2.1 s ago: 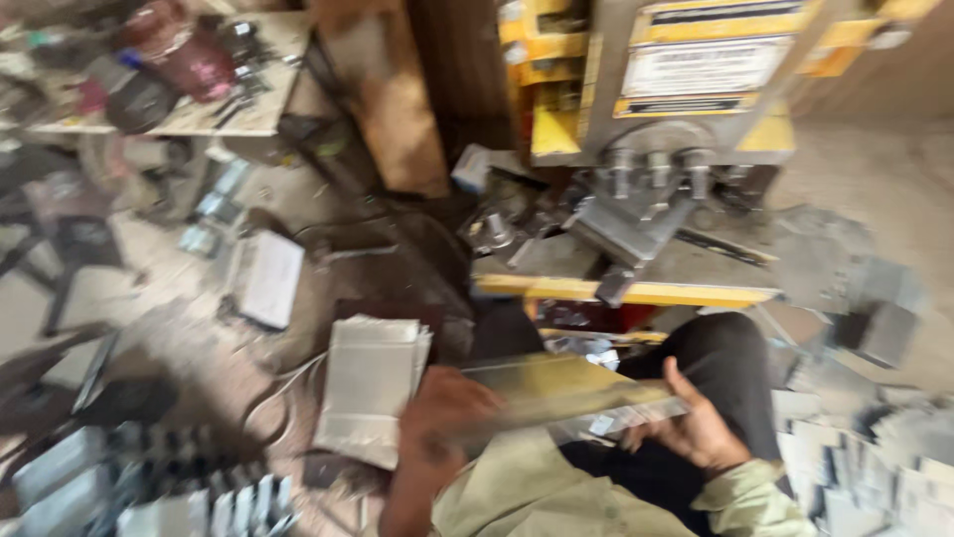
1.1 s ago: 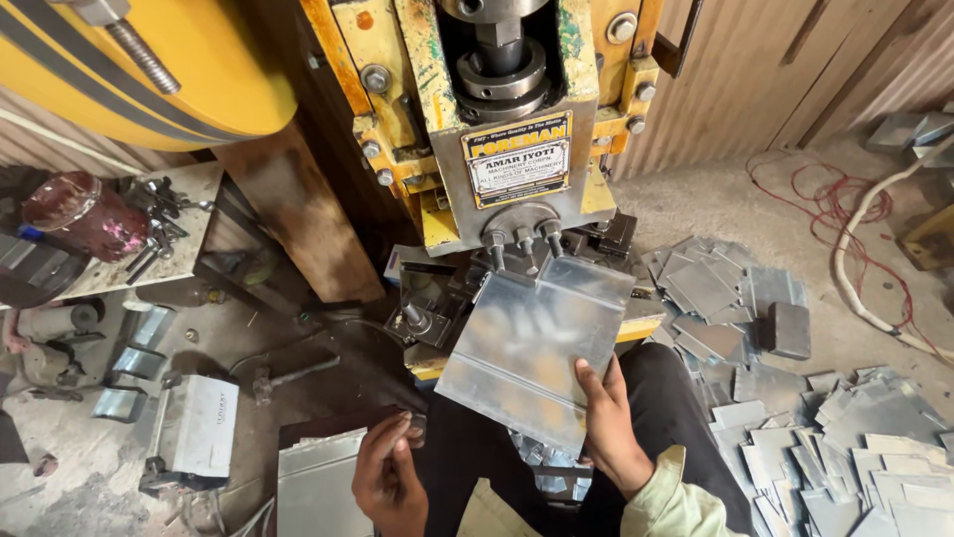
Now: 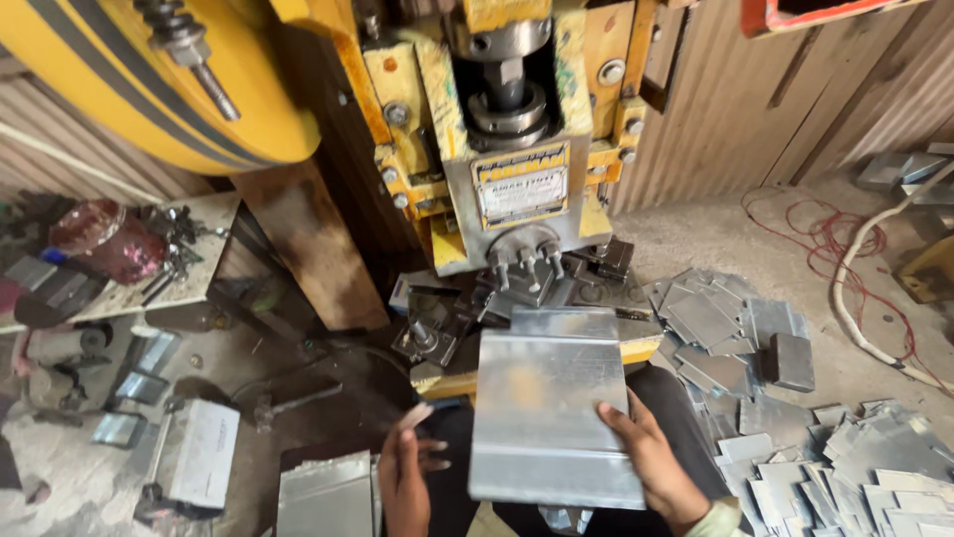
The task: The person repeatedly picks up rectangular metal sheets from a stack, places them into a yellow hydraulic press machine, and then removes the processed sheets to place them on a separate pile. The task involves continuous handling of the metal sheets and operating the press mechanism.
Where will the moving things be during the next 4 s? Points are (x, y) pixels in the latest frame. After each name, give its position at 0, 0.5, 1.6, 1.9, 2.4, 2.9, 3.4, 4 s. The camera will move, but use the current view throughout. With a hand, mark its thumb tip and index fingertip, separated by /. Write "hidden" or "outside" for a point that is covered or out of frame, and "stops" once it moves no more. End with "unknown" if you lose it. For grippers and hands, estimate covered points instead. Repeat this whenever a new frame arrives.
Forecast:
ribbed metal sheet: (552, 410) (590, 384) (582, 361) (601, 432) (567, 385) (568, 405) (549, 394) (543, 374)
left hand: (409, 423)/(422, 406) (509, 405)/(518, 383) (507, 383)/(518, 377) (504, 418)/(512, 404) (458, 439)/(522, 415) (505, 441)/(515, 429) (440, 386)/(491, 377) (499, 436)/(502, 416)
right hand: (602, 402)/(595, 377) (721, 386)/(652, 375) (647, 355)/(638, 346) (724, 389)/(656, 387) (630, 443)/(620, 429) (641, 447)/(616, 441) (606, 409)/(587, 394) (588, 376)/(587, 357)

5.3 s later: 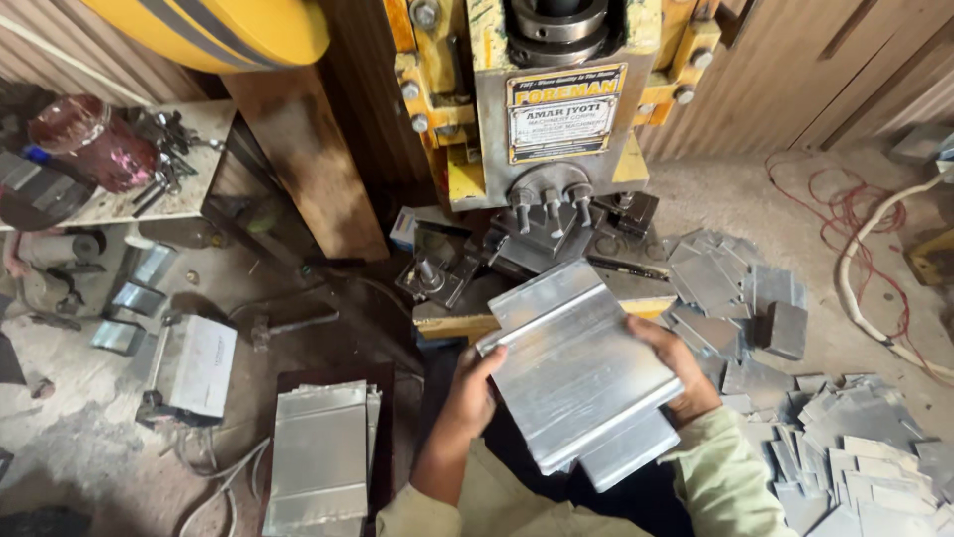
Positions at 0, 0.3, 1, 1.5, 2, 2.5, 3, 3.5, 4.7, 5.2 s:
ribbed metal sheet: (581, 376) (576, 328) (589, 310) (579, 302) (590, 348) (654, 386) hidden hidden hidden hidden
ribbed metal sheet: (319, 455) (319, 455) (319, 455) (319, 455) (319, 455) (319, 455) (319, 455) (309, 450) (557, 320) (552, 319)
left hand: (490, 346)/(512, 336) (518, 362)/(523, 354) (519, 333)/(538, 329) (507, 325)/(520, 318) (501, 347)/(507, 333) (464, 390)/(494, 376) (358, 409)/(314, 400) (295, 426)/(253, 437) (468, 355)/(468, 340) (420, 341)/(424, 326)
right hand: (640, 317)/(615, 319) (701, 335)/(640, 324) (662, 329)/(643, 321) (652, 318)/(632, 312) (710, 351)/(650, 338) (741, 412)/(738, 400) (742, 322)/(732, 323) (696, 357)/(694, 358) (596, 331)/(601, 309) (598, 326)/(599, 305)

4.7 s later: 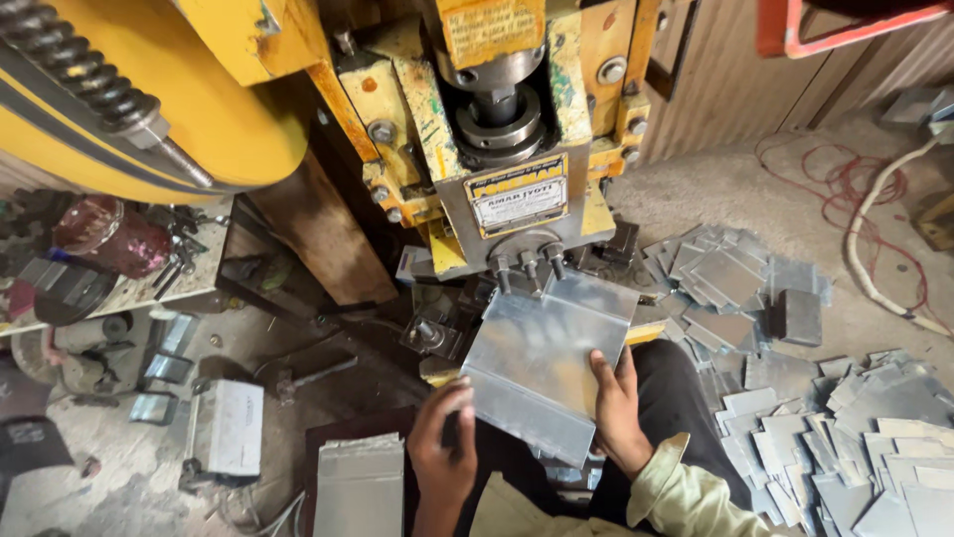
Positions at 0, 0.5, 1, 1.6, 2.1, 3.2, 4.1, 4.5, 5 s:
ribbed metal sheet: (549, 358) (543, 358) (575, 399) (582, 385) (584, 331) (548, 381) (557, 349) (579, 406) (571, 347)
left hand: (466, 403)/(465, 388) (421, 391)/(424, 374) (447, 371)/(467, 361) (532, 412)/(532, 392) (523, 367)/(533, 364) (512, 443)/(501, 414) (496, 402)/(506, 377) (483, 389)/(502, 375) (507, 385)/(516, 377)
right hand: (596, 354)/(599, 330) (597, 350)/(597, 326) (627, 359)/(614, 344) (672, 397)/(648, 385) (647, 348)/(641, 331) (645, 384)/(600, 372) (601, 358)/(588, 348) (639, 339)/(610, 355) (645, 354)/(627, 346)

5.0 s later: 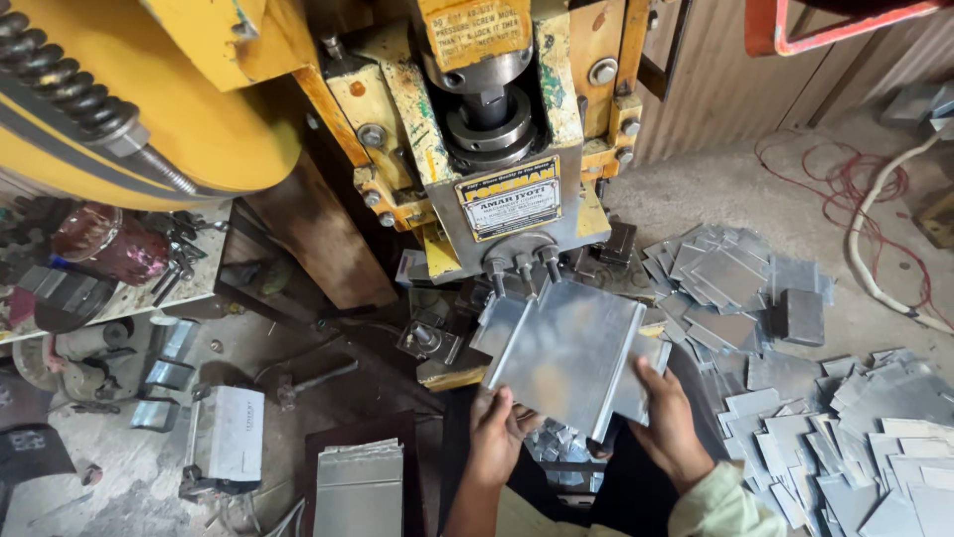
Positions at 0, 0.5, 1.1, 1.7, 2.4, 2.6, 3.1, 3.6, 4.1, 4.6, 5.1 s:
ribbed metal sheet: (568, 355) (573, 350) (606, 443) (703, 313) hidden hidden hidden hidden hidden hidden hidden
ribbed metal sheet: (359, 497) (359, 497) (359, 497) (359, 497) (335, 506) (320, 508) (515, 434) (538, 395) (529, 368) (543, 419) (573, 377)
left hand: (504, 391)/(512, 383) (509, 383)/(520, 372) (494, 425)/(517, 404) (394, 485)/(342, 470) (423, 506)/(371, 479) (377, 503)/(360, 476) (490, 483)/(480, 497) (410, 410)/(406, 395) (401, 421)/(401, 412) (439, 396)/(466, 383) (512, 410)/(522, 399)
right hand: (643, 361)/(625, 351) (646, 349)/(630, 340) (673, 430)/(661, 413) (739, 373)/(737, 360) (720, 368)/(728, 352) (711, 373)/(715, 366) (679, 396)/(623, 415) (601, 403)/(594, 389) (591, 362)/(586, 349) (607, 384)/(597, 365) (675, 389)/(650, 380)

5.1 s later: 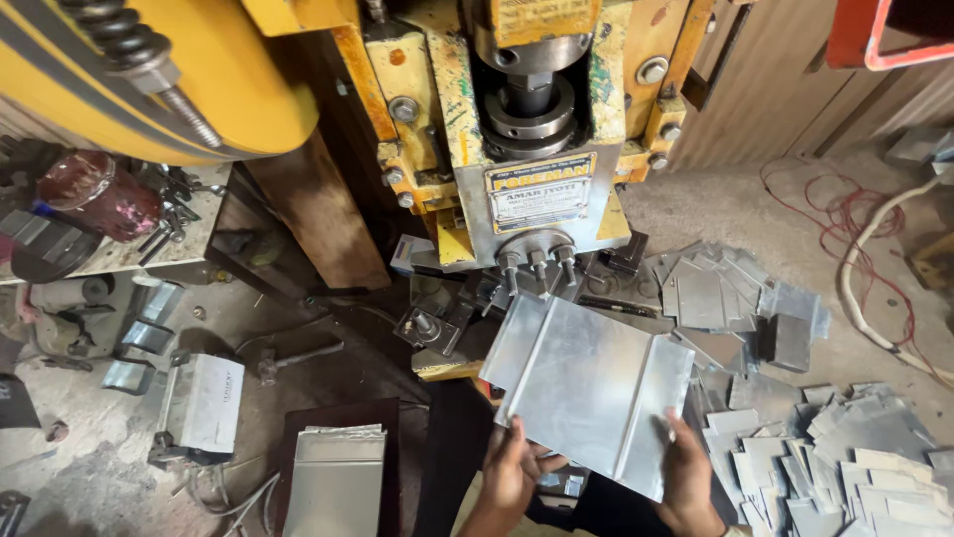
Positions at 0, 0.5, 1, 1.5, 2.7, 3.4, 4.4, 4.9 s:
ribbed metal sheet: (590, 388) (584, 354) (585, 395) (554, 391) (597, 399) (578, 355) (684, 381) (718, 327)
left hand: (511, 415)/(521, 404) (504, 376)/(520, 367) (450, 379)/(491, 367) (506, 463)/(501, 434) (514, 416)/(508, 386) (507, 384)/(512, 386) (447, 419)/(470, 400) (355, 479)/(304, 467)
right hand: (678, 407)/(651, 395) (644, 369)/(632, 360) (658, 381)/(657, 378) (612, 419)/(593, 393) (715, 372)/(651, 366) (661, 352)/(637, 349) (744, 459)/(744, 412) (738, 413)/(742, 393)

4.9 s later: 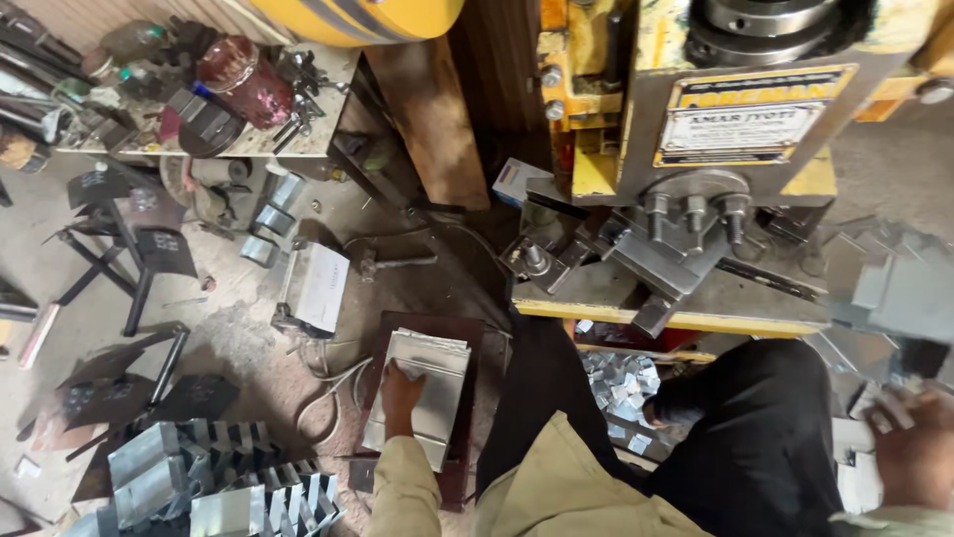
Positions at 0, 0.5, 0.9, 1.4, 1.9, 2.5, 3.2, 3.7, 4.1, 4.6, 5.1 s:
ribbed metal sheet: (417, 397) (417, 397) (411, 377) (614, 394) (682, 337) (682, 317) (704, 329) (709, 325) (713, 420) (773, 357) (777, 328)
left hand: (435, 368)/(390, 347) (455, 369)/(397, 355) (447, 384)/(429, 351) (564, 445)/(566, 446) (511, 326)/(512, 310) (590, 374)/(599, 366) (551, 358)/(571, 358) (540, 349)/(562, 348) (536, 334)/(571, 329) (607, 347)/(611, 335) (617, 320)/(628, 321)
right hand: (887, 399)/(899, 378) (831, 367)/(834, 359) (771, 358)/(764, 345) (778, 364)/(703, 382) (710, 366)/(709, 339) (721, 323)/(720, 306) (727, 320)/(724, 299) (728, 317)/(722, 298) (749, 359)/(742, 338) (825, 375)/(781, 340) (813, 335)/(792, 312)

